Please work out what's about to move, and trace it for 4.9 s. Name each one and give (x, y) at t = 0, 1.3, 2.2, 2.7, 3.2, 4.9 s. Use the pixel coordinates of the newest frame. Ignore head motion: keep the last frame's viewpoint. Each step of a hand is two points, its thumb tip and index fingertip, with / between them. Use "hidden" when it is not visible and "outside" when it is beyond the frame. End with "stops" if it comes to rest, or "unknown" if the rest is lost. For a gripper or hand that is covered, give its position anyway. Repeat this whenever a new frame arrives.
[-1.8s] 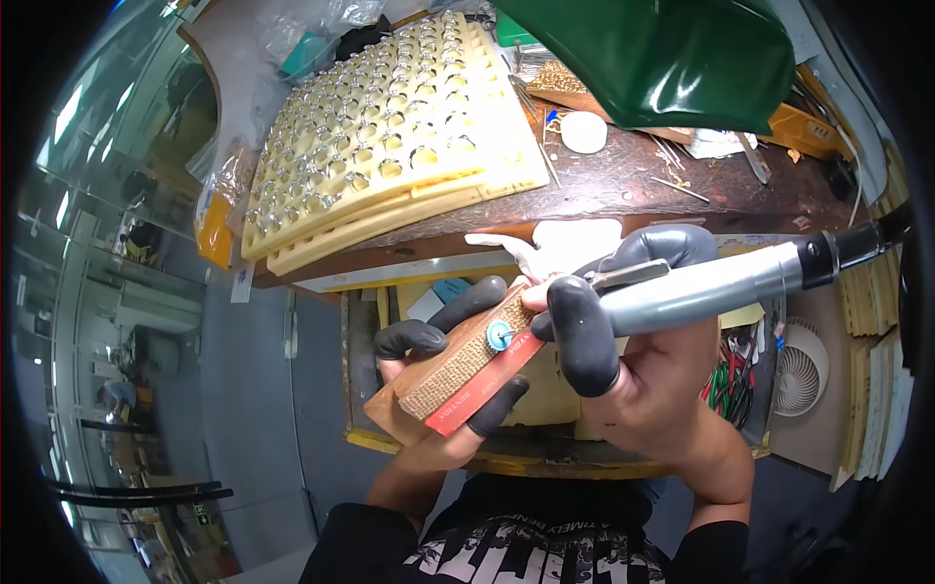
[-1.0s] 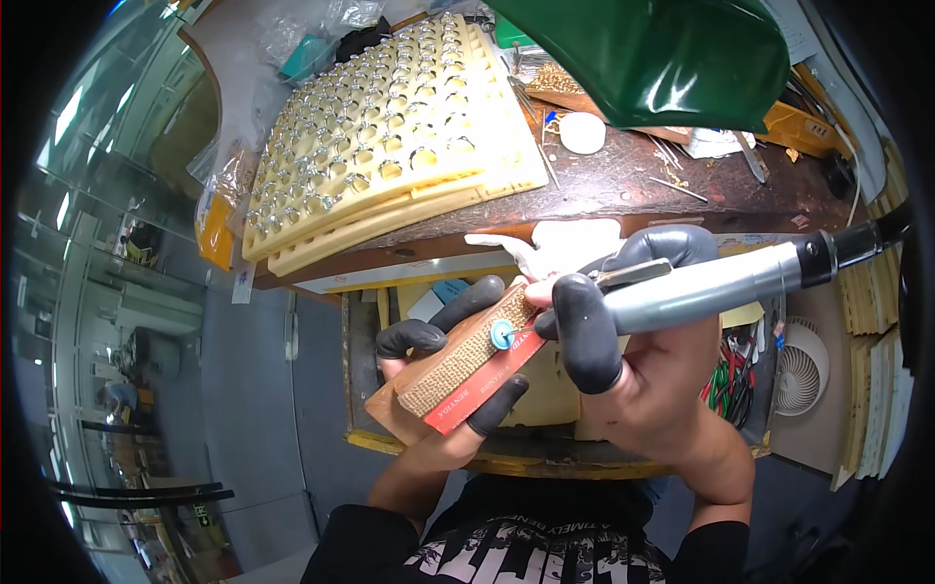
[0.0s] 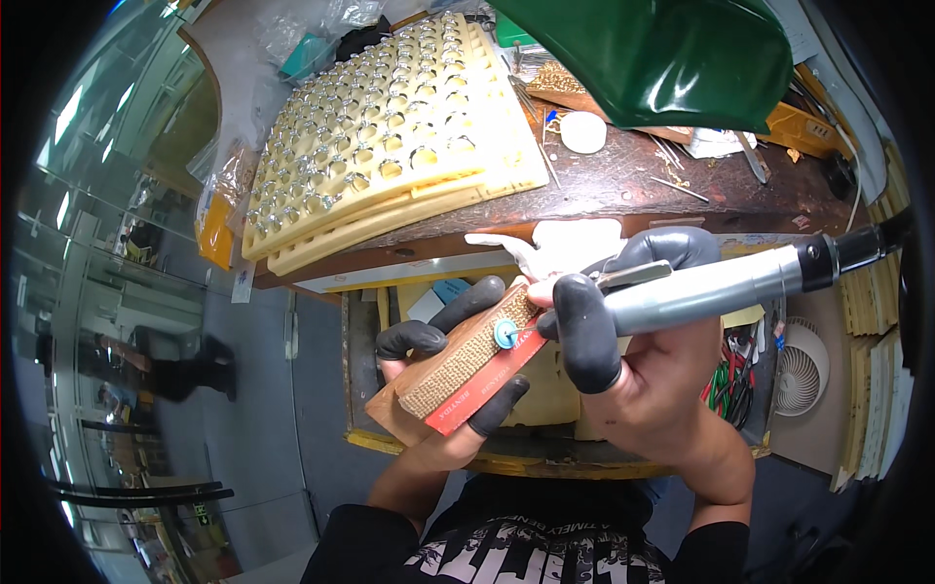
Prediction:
left hand: (520, 390)/(447, 336) (517, 386)/(444, 335) (515, 391)/(439, 335) (522, 389)/(455, 341) (516, 400)/(445, 350) (517, 389)/(465, 351)
right hand: (566, 302)/(555, 287) (567, 297)/(558, 300) (576, 295)/(570, 304) (562, 299)/(553, 303) (567, 297)/(552, 297) (572, 295)/(559, 294)

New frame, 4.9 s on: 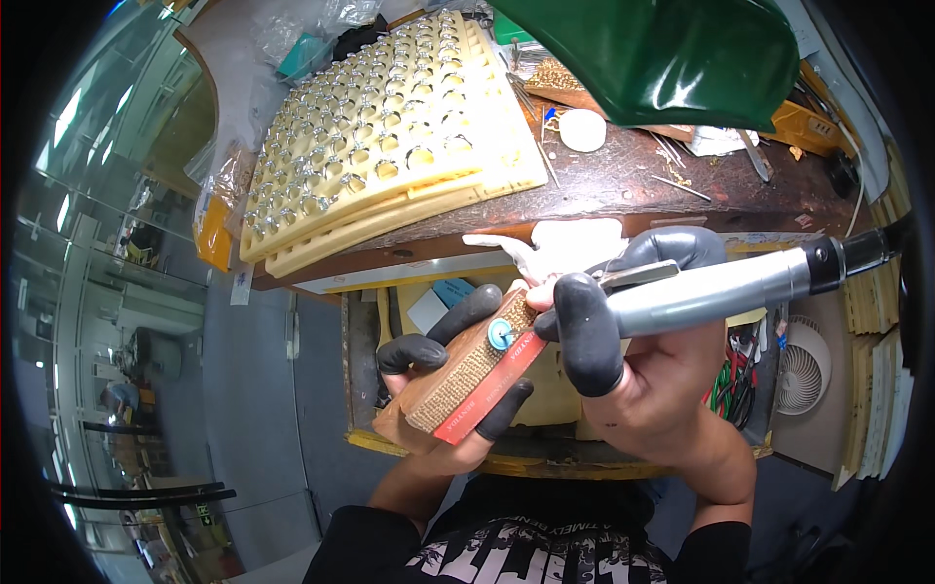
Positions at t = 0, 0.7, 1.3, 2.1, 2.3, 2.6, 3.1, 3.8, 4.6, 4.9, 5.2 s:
left hand: (517, 390)/(464, 353) (514, 394)/(460, 352) (515, 412)/(441, 366) (507, 405)/(447, 343) (506, 404)/(442, 348) (511, 406)/(440, 358) (518, 406)/(456, 333) (519, 410)/(455, 349) (522, 409)/(455, 328) (517, 409)/(440, 361) (514, 407)/(441, 362)
right hand: (571, 296)/(558, 295) (567, 299)/(551, 303) (551, 313)/(553, 290) (542, 310)/(550, 300) (542, 305)/(552, 308) (543, 307)/(550, 312) (548, 304)/(547, 302) unknown

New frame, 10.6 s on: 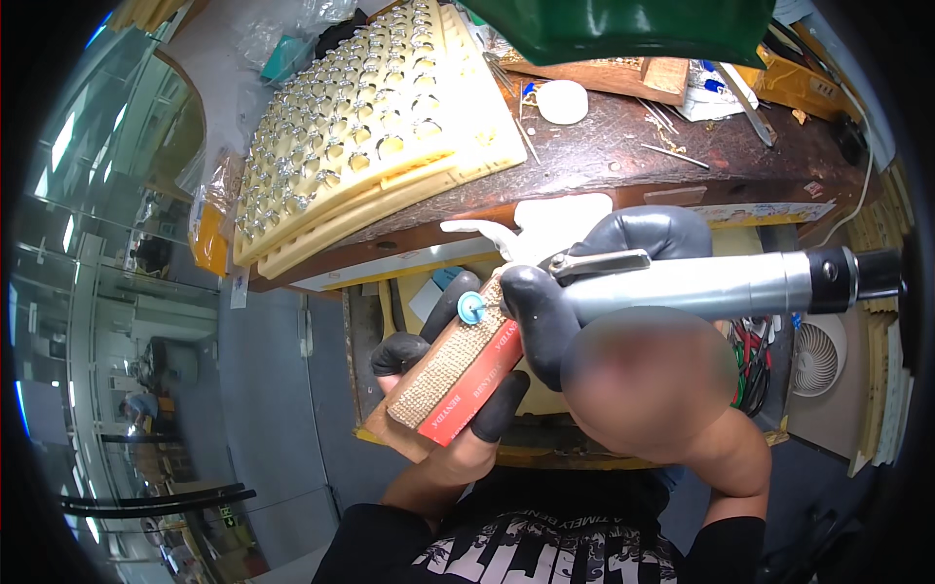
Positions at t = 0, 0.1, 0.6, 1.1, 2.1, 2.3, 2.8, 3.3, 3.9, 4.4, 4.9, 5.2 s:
left hand: (510, 391)/(432, 348) (510, 395)/(430, 351) (512, 393)/(427, 349) (506, 409)/(416, 334) (512, 396)/(421, 349) (515, 398)/(416, 355) (511, 401)/(436, 303) (507, 401)/(437, 320) (496, 407)/(412, 316) (509, 398)/(419, 340) (502, 400)/(420, 326) (501, 411)/(413, 317)

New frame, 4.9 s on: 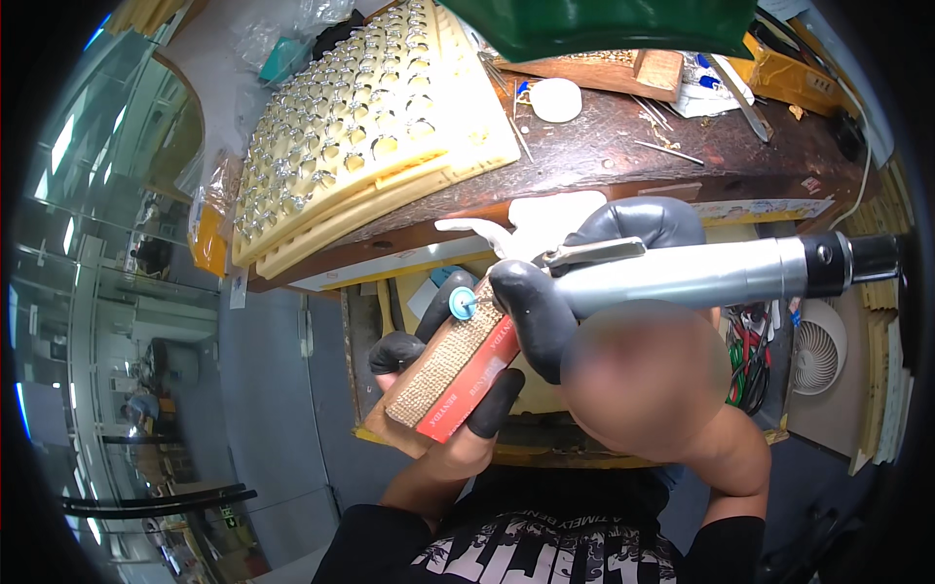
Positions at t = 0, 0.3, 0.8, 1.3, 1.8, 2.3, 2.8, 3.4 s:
silver rotary handpiece with blue polishing disc: (691, 274) (698, 275) (704, 279) (701, 286) (695, 290) (698, 284) (716, 288) (715, 288)
left hand: (500, 397)/(418, 324) (499, 409)/(411, 315) (504, 399)/(421, 319) (495, 404)/(413, 319) (503, 394)/(416, 347) (500, 393)/(411, 333) (506, 389)/(416, 344) (519, 388)/(437, 346)
right hand: (512, 295)/(528, 293) (518, 297)/(532, 292) (524, 294)/(543, 298) (527, 296)/(546, 299) (521, 299)/(543, 298) (525, 296)/(546, 303) (553, 305)/(564, 316) (552, 299)/(553, 310)

